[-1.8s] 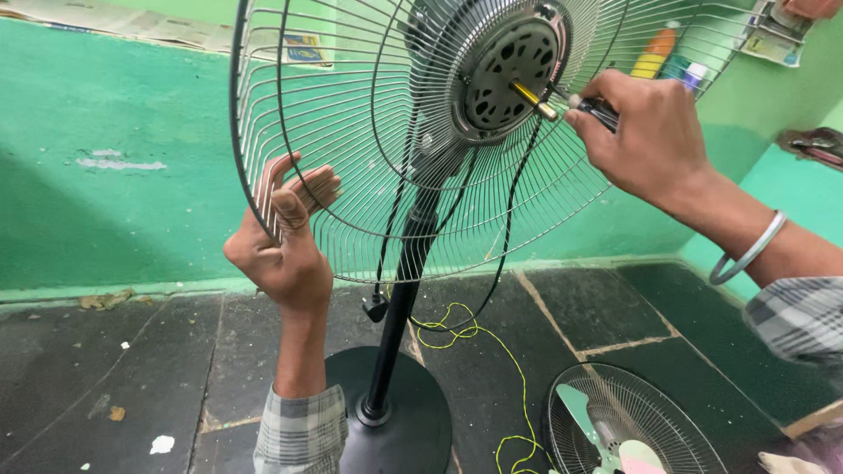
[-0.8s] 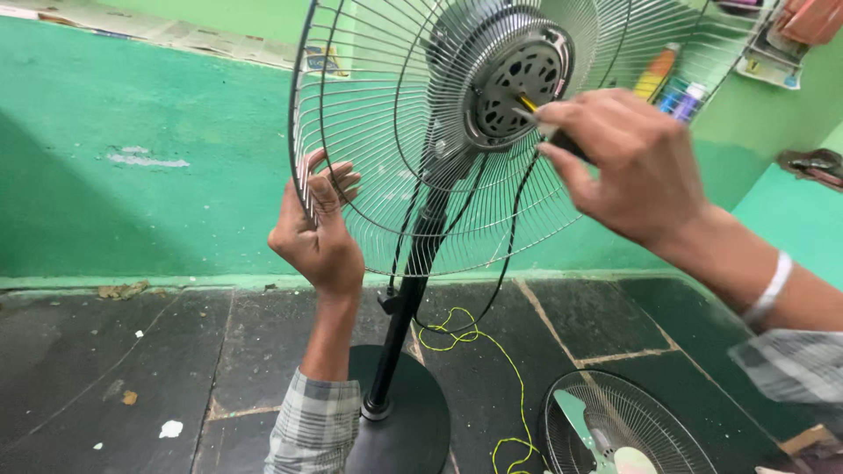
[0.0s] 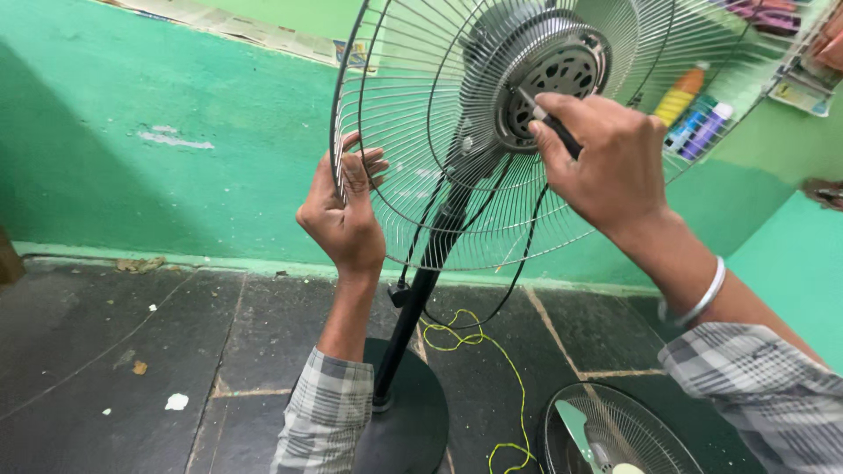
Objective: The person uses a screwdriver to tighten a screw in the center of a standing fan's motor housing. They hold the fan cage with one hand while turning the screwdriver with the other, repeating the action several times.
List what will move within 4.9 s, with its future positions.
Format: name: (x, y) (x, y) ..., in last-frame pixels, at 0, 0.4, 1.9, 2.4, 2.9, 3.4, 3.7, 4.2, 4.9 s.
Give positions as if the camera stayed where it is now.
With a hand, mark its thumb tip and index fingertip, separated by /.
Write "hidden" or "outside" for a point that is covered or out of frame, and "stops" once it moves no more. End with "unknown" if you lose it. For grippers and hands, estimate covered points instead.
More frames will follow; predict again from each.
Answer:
black-handled screwdriver: (553, 125) (549, 122) (551, 99) (547, 104) (541, 100) (540, 100) (538, 92) stops
right hand: (534, 129)/(542, 105) (530, 126)/(537, 99) (531, 110)/(565, 95) (533, 119)/(573, 102) (534, 123)/(571, 91) (534, 122)/(564, 90) (529, 113)/(568, 101) (534, 111)/(569, 95) (530, 107)/(576, 102)

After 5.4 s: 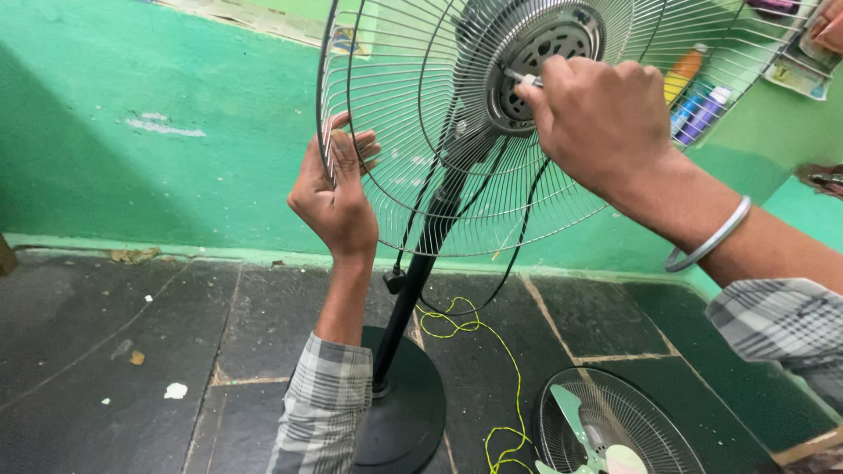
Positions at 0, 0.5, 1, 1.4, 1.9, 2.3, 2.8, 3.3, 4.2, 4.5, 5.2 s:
black-handled screwdriver: (532, 82) (533, 79) (543, 85) (542, 84) (534, 86) (535, 88) (537, 85) (542, 81) (583, 150) (583, 117) (551, 100)
standing fan head with wire cage: (545, 68) (543, 62) (547, 65) (547, 65) (546, 67) (544, 65) (544, 65) (550, 64) (596, 66) (588, 64) (594, 58)
left hand: (341, 133)/(347, 114) (341, 132)/(346, 116) (341, 131)/(347, 114) (344, 132)/(349, 114) (339, 132)/(345, 114) (341, 131)/(347, 113) (342, 129)/(346, 111) (346, 131)/(349, 113) (417, 141)/(350, 66) (386, 130)/(357, 96) (404, 132)/(367, 108)
right hand: (523, 98)/(563, 93) (527, 99)/(560, 86) (526, 86)/(558, 83) (524, 96)/(565, 82) (530, 103)/(558, 78) (517, 102)/(555, 67) (529, 103)/(560, 70) (536, 100)/(549, 75) (575, 156)/(579, 115) (570, 120)/(571, 83) (550, 125)/(555, 89)

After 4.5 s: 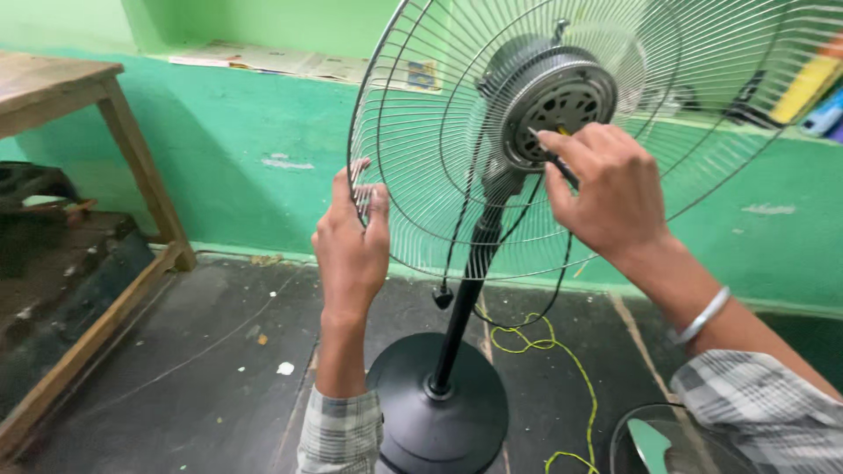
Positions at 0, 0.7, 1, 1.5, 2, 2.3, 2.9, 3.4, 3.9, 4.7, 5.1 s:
black-handled screwdriver: (558, 163) (531, 149) (531, 148) (536, 158) (535, 159) (536, 157) (531, 151) stops
standing fan head with wire cage: (560, 116) (563, 112) (562, 114) (561, 115) (559, 116) (560, 113) (554, 114) (547, 114) stops
left hand: (381, 188)/(363, 162) (394, 189)/(371, 170) (397, 188)/(372, 169) (397, 188)/(372, 171) (396, 188)/(371, 170) (395, 189)/(370, 171) (391, 186)/(366, 171) (368, 181)/(365, 163) stops
right hand: (547, 166)/(542, 135) (531, 171)/(533, 140) (532, 160)/(535, 138) (527, 168)/(546, 157) (526, 166)/(544, 156) (527, 166)/(546, 158) (522, 164)/(541, 153) (519, 154)/(537, 151) (523, 161)/(539, 147) (511, 157)/(545, 143) (516, 154)/(546, 149)

